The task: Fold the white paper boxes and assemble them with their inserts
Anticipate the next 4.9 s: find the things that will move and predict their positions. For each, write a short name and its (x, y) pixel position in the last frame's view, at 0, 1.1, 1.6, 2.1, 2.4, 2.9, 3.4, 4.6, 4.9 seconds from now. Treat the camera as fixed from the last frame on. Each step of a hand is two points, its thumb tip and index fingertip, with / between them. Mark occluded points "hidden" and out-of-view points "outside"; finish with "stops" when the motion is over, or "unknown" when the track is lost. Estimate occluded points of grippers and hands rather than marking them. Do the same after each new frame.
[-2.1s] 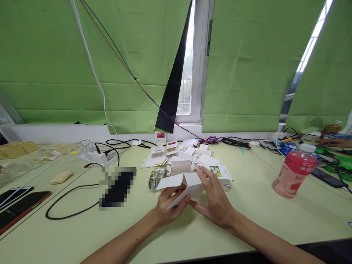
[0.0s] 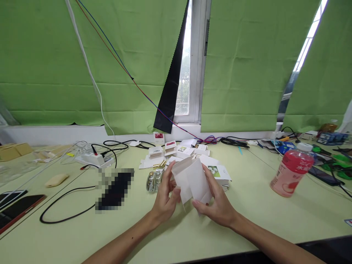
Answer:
plain white cardboard insert: (191, 181) (190, 189) stops
left hand: (178, 187)/(174, 162) (181, 187)/(179, 167) (183, 192)/(181, 170) (181, 189)/(179, 169) (179, 188)/(178, 169) (179, 188)/(178, 171) (179, 188)/(179, 171) (180, 189)/(182, 173) (180, 189)/(181, 173)
right hand: (193, 200)/(202, 164) (187, 219)/(198, 167) (187, 219)/(199, 168) (192, 215)/(199, 169) unknown

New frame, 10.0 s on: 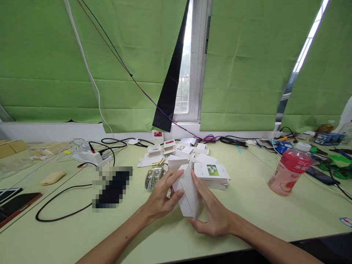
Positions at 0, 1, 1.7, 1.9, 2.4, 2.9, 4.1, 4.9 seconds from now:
left hand: (180, 190)/(184, 171) (178, 189)/(186, 177) (178, 183)/(182, 173) (176, 179)/(180, 171) (177, 176)/(179, 170) (180, 178)/(182, 172) (176, 180)/(183, 174) (175, 180)/(183, 175)
right hand: (193, 221)/(194, 173) (192, 221)/(192, 173) (189, 220)/(192, 172) (189, 225)/(190, 175) (189, 207)/(189, 183) (192, 206)/(189, 190) (195, 211)/(190, 200) (195, 211)/(189, 202)

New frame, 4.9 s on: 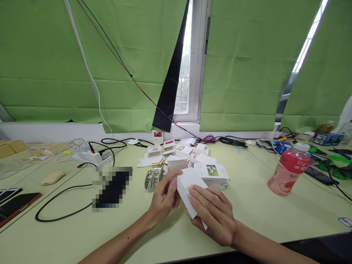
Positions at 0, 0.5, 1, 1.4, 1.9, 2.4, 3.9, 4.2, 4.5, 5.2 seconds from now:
plain white cardboard insert: (193, 192) (193, 192) (193, 193) (191, 193) (191, 192) (192, 192) (194, 159) (192, 165) stops
white paper box with green picture: (177, 164) (177, 164) (177, 164) (177, 164) (177, 166) (178, 167) (163, 157) (161, 156) (159, 156) (162, 158)
left hand: (175, 180)/(182, 175) (175, 180)/(183, 173) (175, 180)/(182, 167) (161, 171)/(162, 167) (171, 171)/(174, 169) (173, 176)/(179, 171) (167, 173)/(161, 157) (165, 172)/(161, 157) (165, 173)/(163, 160) (169, 175)/(168, 163)
right hand: (195, 211)/(188, 202) (195, 209)/(189, 200) (194, 209)/(190, 200) (195, 210)/(191, 200) (197, 210)/(191, 199) (198, 209)/(192, 198) (202, 150)/(201, 146) (201, 149)/(197, 152) stops

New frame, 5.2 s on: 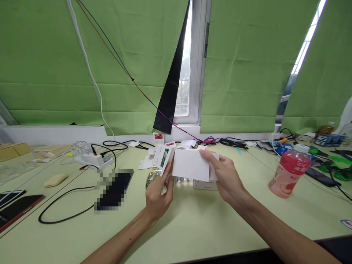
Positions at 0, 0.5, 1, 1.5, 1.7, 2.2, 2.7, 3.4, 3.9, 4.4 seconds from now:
plain white cardboard insert: (192, 166) (192, 166) (192, 167) (193, 168) (192, 169) (191, 171) (189, 173) (187, 175) (186, 175) (184, 176)
white paper box with green picture: (164, 159) (165, 159) (166, 161) (168, 161) (168, 162) (168, 162) (168, 163) (169, 163) stops
left hand: (170, 176)/(170, 164) (173, 178)/(172, 164) (175, 179)/(175, 165) (177, 182)/(178, 168) (179, 184)/(179, 168) (185, 187)/(179, 170) (189, 190)/(179, 171) (186, 187)/(179, 173) (184, 186)/(180, 174) (182, 185)/(181, 174)
right hand: (201, 150)/(199, 155) (201, 150)/(200, 154) (201, 152)/(199, 156) (201, 153)/(198, 157) (200, 153)/(197, 157) (197, 156)/(194, 157) (193, 159)/(191, 158) (190, 161)/(188, 165) stops

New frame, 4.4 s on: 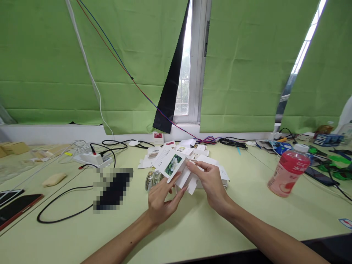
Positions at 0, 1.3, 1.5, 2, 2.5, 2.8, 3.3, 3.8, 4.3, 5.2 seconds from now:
plain white cardboard insert: (184, 176) (182, 172) (182, 171) (181, 171) (181, 170) (180, 169) (178, 168) hidden hidden hidden
white paper box with green picture: (171, 164) (173, 164) (173, 164) (173, 164) (174, 164) (174, 164) (176, 166) (179, 170) (182, 182) (183, 184)
left hand: (182, 185)/(181, 174) (178, 182)/(176, 170) (177, 182)/(176, 170) (177, 182)/(177, 171) (177, 182)/(178, 171) (176, 182)/(178, 171) (172, 178)/(170, 165) (168, 172)/(170, 163) (176, 173)/(178, 168) (180, 175)/(181, 176)
right hand: (188, 161)/(186, 165) (188, 161)/(188, 171) (188, 161)/(188, 171) (188, 162)/(189, 172) (188, 162)/(190, 172) (187, 162)/(192, 173) (189, 159)/(190, 171) (191, 157)/(194, 159) (196, 174)/(192, 166) (194, 178)/(192, 174)

